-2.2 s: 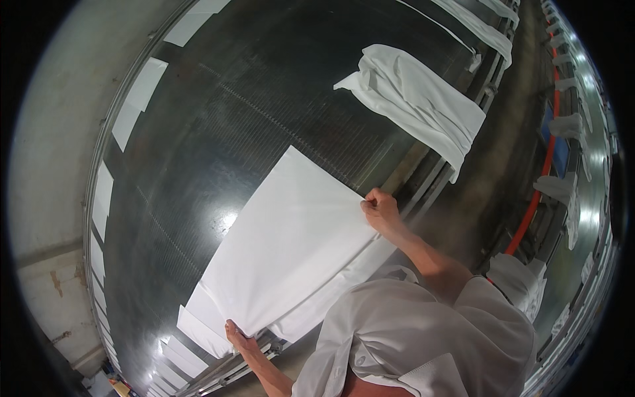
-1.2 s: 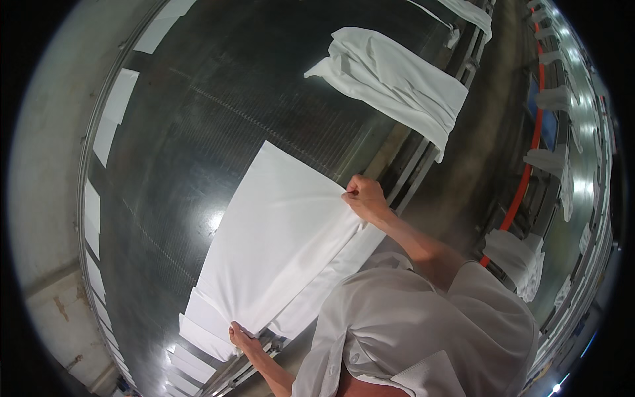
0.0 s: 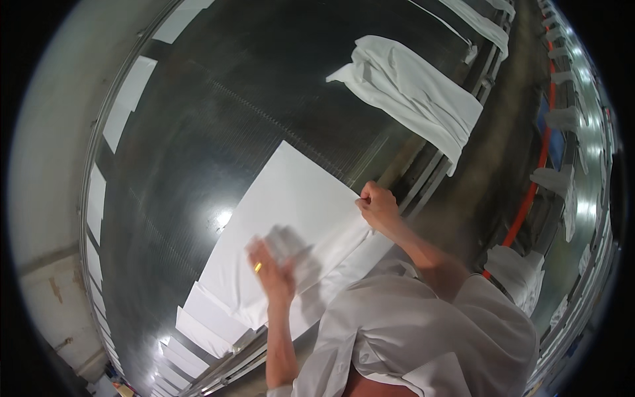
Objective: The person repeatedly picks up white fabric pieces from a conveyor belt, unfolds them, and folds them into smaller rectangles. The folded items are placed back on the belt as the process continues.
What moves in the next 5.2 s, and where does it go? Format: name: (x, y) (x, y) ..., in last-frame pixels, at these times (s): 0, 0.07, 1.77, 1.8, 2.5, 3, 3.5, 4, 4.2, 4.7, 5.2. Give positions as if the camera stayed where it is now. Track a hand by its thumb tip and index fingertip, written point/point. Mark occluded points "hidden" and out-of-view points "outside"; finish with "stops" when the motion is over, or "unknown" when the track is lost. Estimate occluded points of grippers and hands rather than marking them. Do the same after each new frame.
white fabric piece: (288, 236) (288, 238) (283, 251) (283, 251) (283, 261) (273, 231) (265, 236) (256, 250) (265, 238) (283, 215) (285, 217)
left hand: (285, 263)/(261, 248) (301, 249)/(279, 228) (285, 342)/(285, 346) (291, 339)/(292, 341) (273, 347)/(265, 342) (278, 304)/(275, 306) (258, 309)/(255, 308) (258, 315)/(253, 314) (272, 302)/(265, 302) (330, 232)/(318, 232) (341, 265)/(329, 267)
right hand: (356, 201)/(363, 199) (358, 201)/(364, 199) (401, 232)/(408, 233) (397, 234)/(402, 235) (362, 245)/(354, 224) (343, 244)/(345, 227) (213, 277)/(209, 279) (198, 267)/(199, 268) (201, 251)/(201, 255) (238, 180)/(236, 186) (232, 206)/(208, 192)

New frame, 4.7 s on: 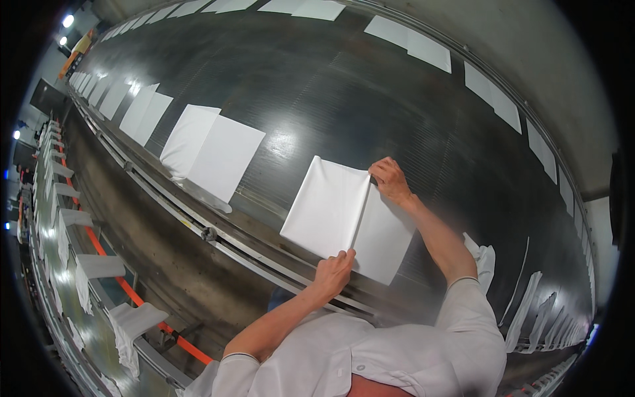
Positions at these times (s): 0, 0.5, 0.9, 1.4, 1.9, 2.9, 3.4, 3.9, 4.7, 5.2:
white fabric piece: (345, 218) (348, 222) (355, 226) (372, 227) stops
white fabric piece: (482, 261) (482, 261) (482, 261) (463, 300) (457, 292) (451, 362) (453, 292) (462, 297) (476, 294) (452, 278)
left hand: (348, 267)/(347, 257) (330, 286)/(330, 278) (307, 300)/(306, 293) (316, 334)/(316, 328) (452, 265)/(447, 250) (446, 366)/(447, 353) (416, 280)/(407, 279) (392, 285)/(392, 284) (405, 211)/(404, 208) (369, 225)/(366, 225)
right hand: (376, 174)/(372, 174) (356, 172)/(367, 148) (329, 237)/(341, 205) (434, 315)/(442, 310) (457, 301)/(457, 299) (527, 370)/(530, 365) (494, 298)/(488, 301) (494, 300)/(492, 301) (530, 297)/(528, 296) (486, 301)/(482, 304)

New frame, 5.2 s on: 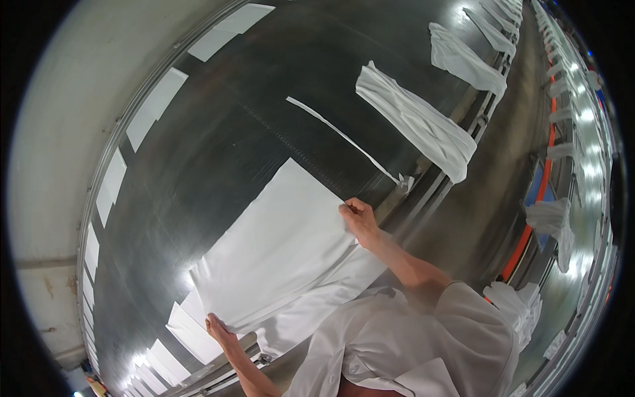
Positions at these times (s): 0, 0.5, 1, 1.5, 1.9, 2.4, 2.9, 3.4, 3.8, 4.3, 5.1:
left hand: (211, 314)/(212, 314) (211, 322)/(214, 324) (216, 326)/(216, 326) (217, 328)/(216, 326) (220, 329)/(220, 326) (223, 330)/(223, 329) (227, 329)/(227, 327) (229, 327)/(231, 329) (230, 328)/(233, 331) (229, 327)/(233, 331) (230, 333)/(222, 336)
right hand: (341, 208)/(342, 215) (344, 214)/(345, 222) (350, 220)/(351, 226) (352, 218)/(352, 224) (354, 218)/(354, 223) (353, 218)/(356, 221) (353, 218)/(357, 221) (352, 219)/(358, 222) (352, 220)/(357, 222) (353, 221)/(359, 222) (280, 217)/(280, 182)

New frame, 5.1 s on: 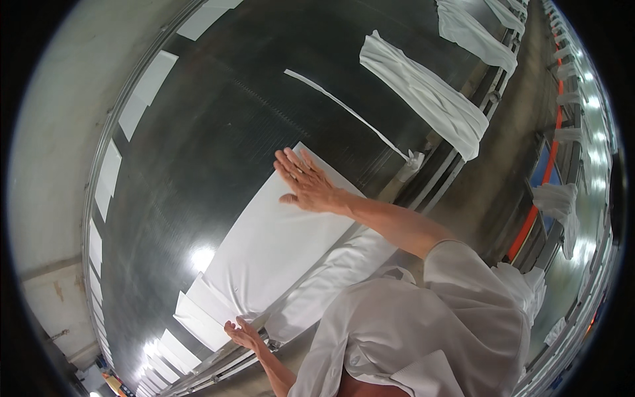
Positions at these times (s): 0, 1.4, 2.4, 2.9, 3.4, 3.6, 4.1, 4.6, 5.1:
white fabric piece: (290, 242) (283, 250) (281, 241) (278, 236) (278, 235) (279, 234) (278, 237) (278, 234) (277, 240)
left hand: (237, 319)/(230, 322) (311, 325)/(297, 323) (279, 306)/(275, 308) (309, 272)/(307, 263) (310, 272)/(310, 267) (309, 269)/(308, 266) (323, 260)/(324, 248) (325, 258)/(325, 250) (315, 275)/(312, 272)
right hand: (283, 199)/(281, 161) (393, 245)/(398, 249) (352, 245)/(355, 235) (367, 210)/(368, 205) (372, 205)/(371, 200) (374, 203)/(373, 198) (371, 206)/(370, 201) (377, 202)/(376, 197) (371, 193)/(371, 189)

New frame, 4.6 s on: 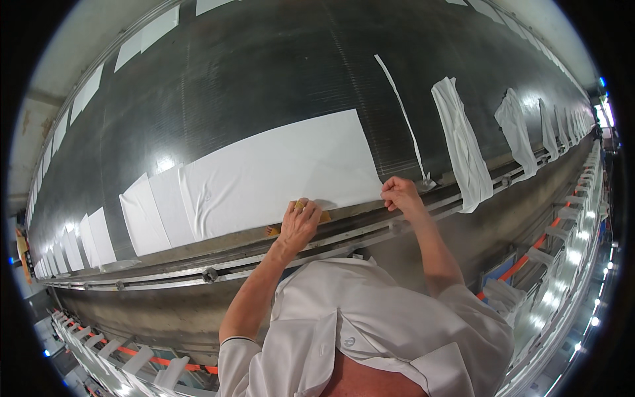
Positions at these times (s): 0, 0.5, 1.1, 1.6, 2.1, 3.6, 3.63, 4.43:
white fabric piece: (283, 172) (278, 176) (252, 185) (270, 175) (293, 166) (301, 180) (302, 180) (307, 168)
left hand: (313, 217)/(318, 209) (295, 226)/(295, 222) (210, 238)/(208, 238) (263, 230)/(251, 220) (327, 209)/(315, 195) (288, 237)/(279, 230) (288, 237)/(279, 230) (277, 235)/(270, 230)
right hand: (383, 196)/(384, 192) (384, 185)/(385, 183) (185, 165)/(183, 168) (229, 134)/(226, 140) (280, 117)/(273, 119) (351, 222)/(357, 207) (353, 220)/(357, 206) (343, 215)/(340, 212)

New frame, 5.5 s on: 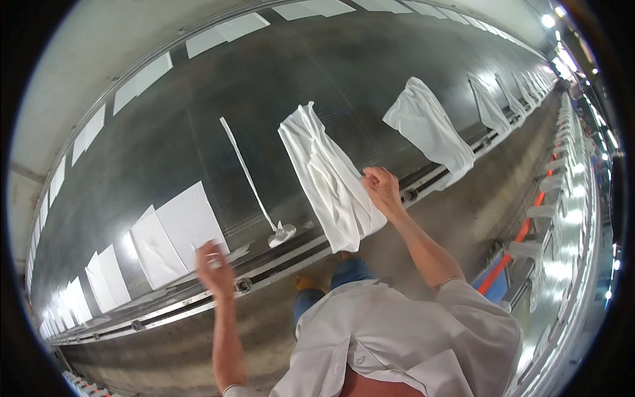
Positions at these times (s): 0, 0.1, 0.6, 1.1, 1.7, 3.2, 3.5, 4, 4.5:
white fabric piece: (327, 179) (327, 177) (323, 179) (315, 185) (324, 212) (326, 190) (332, 197) (303, 176) (301, 191)
left hand: (218, 249)/(211, 242) (278, 226)/(271, 216) (296, 180)/(295, 181) (253, 207)/(259, 210) (242, 227)/(247, 233) (242, 232)/(243, 229) (196, 224)/(198, 225) (181, 199)/(183, 197) (195, 218)/(197, 218)
right hand: (363, 180)/(365, 174) (352, 166)/(355, 159) (340, 159)/(341, 153) (369, 184)/(371, 190) (379, 193)/(376, 194) (395, 150)/(394, 152) (417, 136)/(415, 140) (386, 119)/(384, 123) (378, 157)/(377, 160)

